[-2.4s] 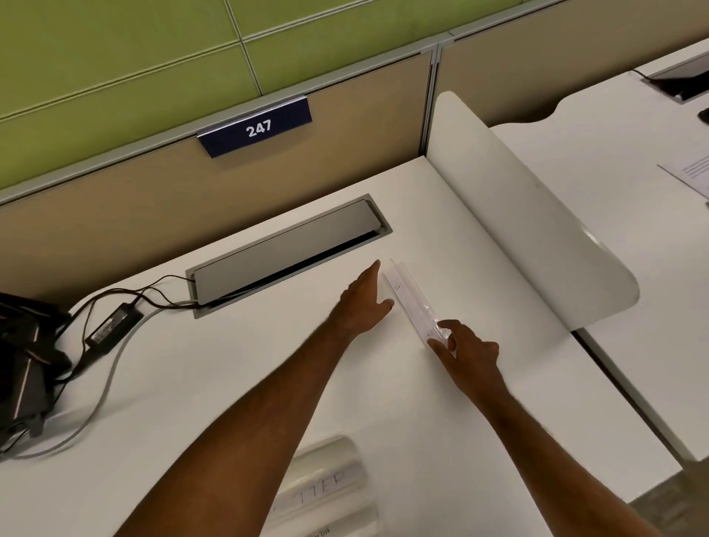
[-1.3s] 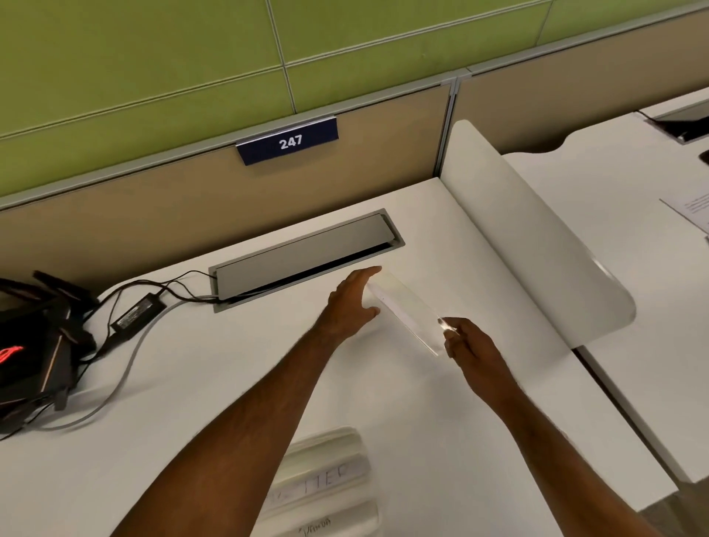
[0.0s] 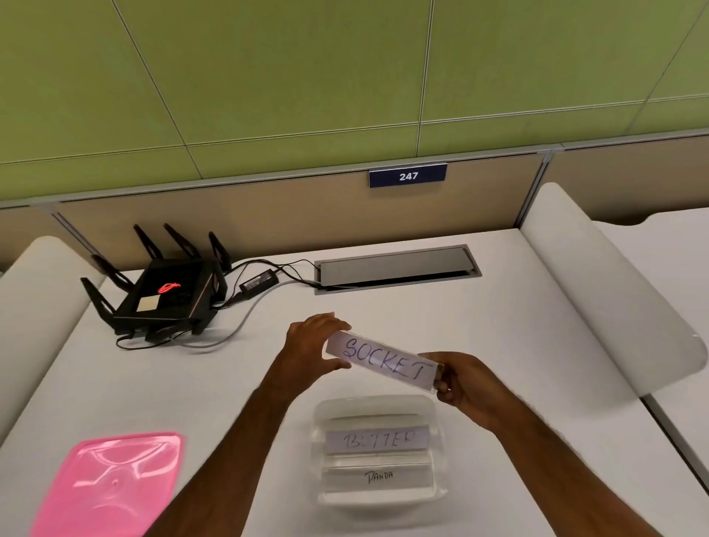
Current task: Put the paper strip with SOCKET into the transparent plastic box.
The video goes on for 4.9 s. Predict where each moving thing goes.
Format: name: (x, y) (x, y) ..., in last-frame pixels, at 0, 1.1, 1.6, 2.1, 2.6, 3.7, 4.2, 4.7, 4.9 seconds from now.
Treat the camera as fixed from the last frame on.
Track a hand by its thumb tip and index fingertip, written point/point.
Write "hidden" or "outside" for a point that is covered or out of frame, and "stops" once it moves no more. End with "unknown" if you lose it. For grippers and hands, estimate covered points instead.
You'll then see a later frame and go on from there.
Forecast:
paper strip labeled SOCKET: (383, 360) (359, 387) (362, 390) (369, 423) (380, 464) (383, 485) (381, 482) (351, 482) (351, 482)
left hand: (350, 365)/(347, 328) (336, 405)/(319, 366) (336, 410)/(320, 370) (341, 442)/(327, 396) (349, 485)/(346, 436) (342, 477)/(336, 466) (342, 486)/(341, 466) (320, 432)/(320, 414) (286, 432)/(282, 409)
right hand: (430, 361)/(416, 363) (408, 404)/(410, 363) (411, 404)/(413, 366) (420, 435)/(416, 400) (431, 477)/(423, 438) (426, 462)/(417, 452) (429, 475)/(416, 452) (376, 431)/(374, 419) (347, 416)/(348, 400)

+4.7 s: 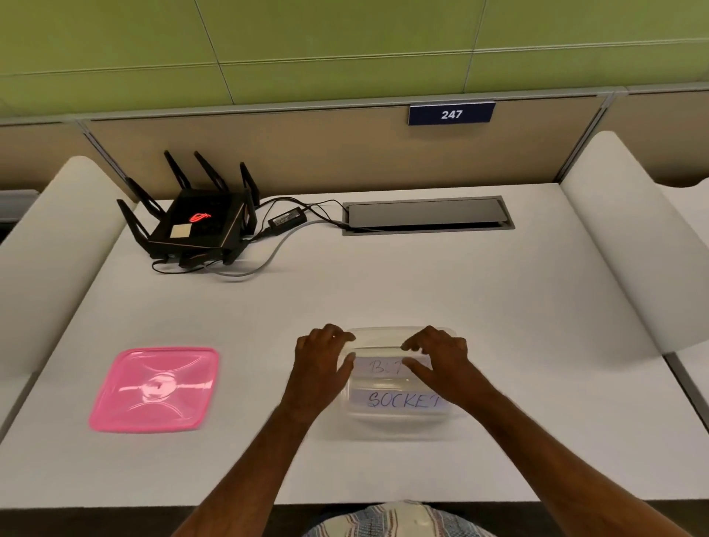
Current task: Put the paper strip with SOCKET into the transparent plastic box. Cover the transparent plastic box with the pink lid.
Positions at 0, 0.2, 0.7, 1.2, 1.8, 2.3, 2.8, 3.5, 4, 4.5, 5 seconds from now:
pink plastic lid: (157, 387) (157, 387) (157, 387) (157, 387) (160, 386) (152, 380) (157, 333) (250, 296) (327, 294) (382, 318) (401, 355)
left hand: (351, 355)/(352, 340) (318, 353)/(315, 334) (233, 364)/(213, 342) (160, 382)/(131, 370) (129, 384)/(101, 381) (114, 373)/(89, 374) (97, 324)/(95, 330) (198, 316)/(179, 311) (271, 313)/(259, 300) (324, 319)/(321, 304) (336, 337)/(337, 330)
right hand: (404, 359)/(403, 348) (378, 343)/(378, 330) (305, 334)/(312, 319) (232, 362)/(244, 345) (196, 392)/(222, 364) (196, 376)/(209, 360) (217, 334)/(222, 318) (312, 297)/(315, 305) (379, 313)/(389, 278) (432, 305)/(437, 288) (450, 338)/(458, 316)

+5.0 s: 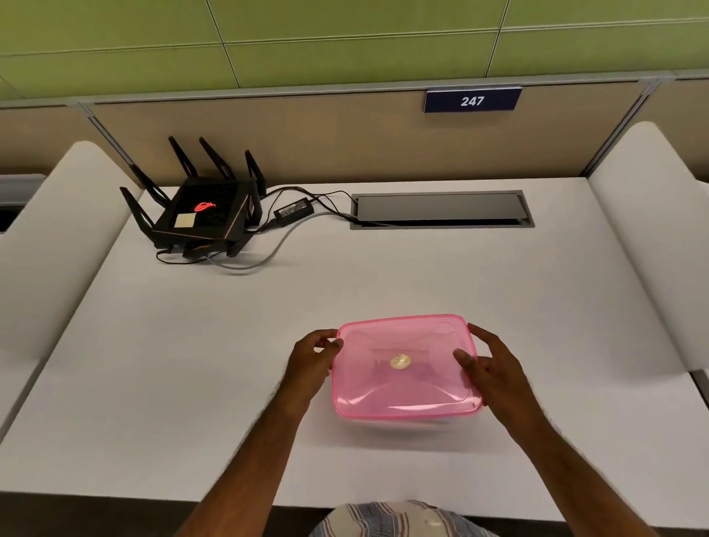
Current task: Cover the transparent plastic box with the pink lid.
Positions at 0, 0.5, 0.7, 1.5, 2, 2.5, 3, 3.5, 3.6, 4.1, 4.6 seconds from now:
pink plastic lid: (403, 364) (406, 373) stops
left hand: (337, 340)/(338, 332) (343, 346)/(344, 337) (347, 347)/(347, 334) (347, 348)/(348, 336) (348, 350)/(347, 336) (348, 362)/(339, 353) (356, 401)/(346, 440) (356, 402)/(347, 436) (356, 404)/(348, 436) (352, 390)/(340, 429) (358, 337)/(355, 334)
right hand: (457, 350)/(467, 326) (458, 362)/(467, 339) (458, 367)/(468, 345) (454, 355)/(459, 330) (455, 360)/(460, 333) (454, 362)/(459, 335) (454, 362)/(460, 335) (454, 361)/(458, 335) (454, 361)/(458, 335) (453, 361)/(458, 334) (459, 335)/(454, 346)

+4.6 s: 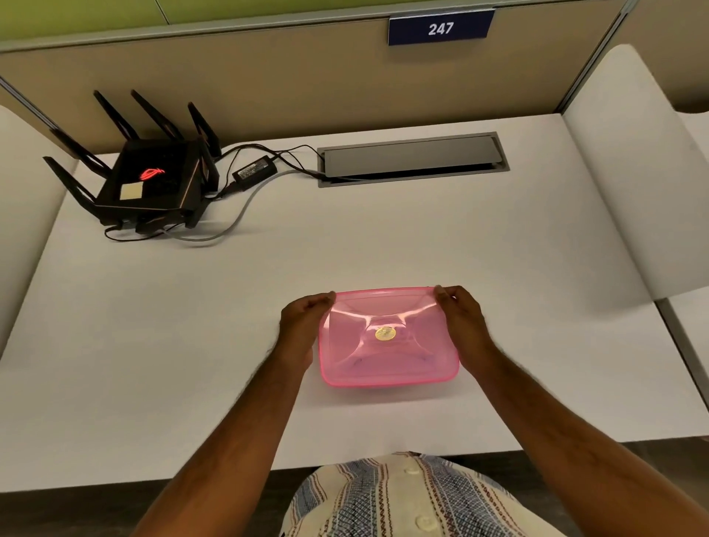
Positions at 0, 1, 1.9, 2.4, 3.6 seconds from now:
pink plastic lid: (387, 335) (387, 336) (388, 337) (386, 317) (380, 263)
transparent plastic box: (388, 362) (398, 359) (403, 371) (399, 339) (385, 265)
left hand: (336, 300)/(332, 298) (335, 366)/(325, 343) (323, 345)/(325, 328) (323, 328)/(325, 312) (323, 272)/(325, 261)
right hand: (438, 288)/(434, 300) (449, 356)/(448, 339) (452, 332)/(439, 324) (448, 308)/(435, 300) (444, 250)/(427, 252)

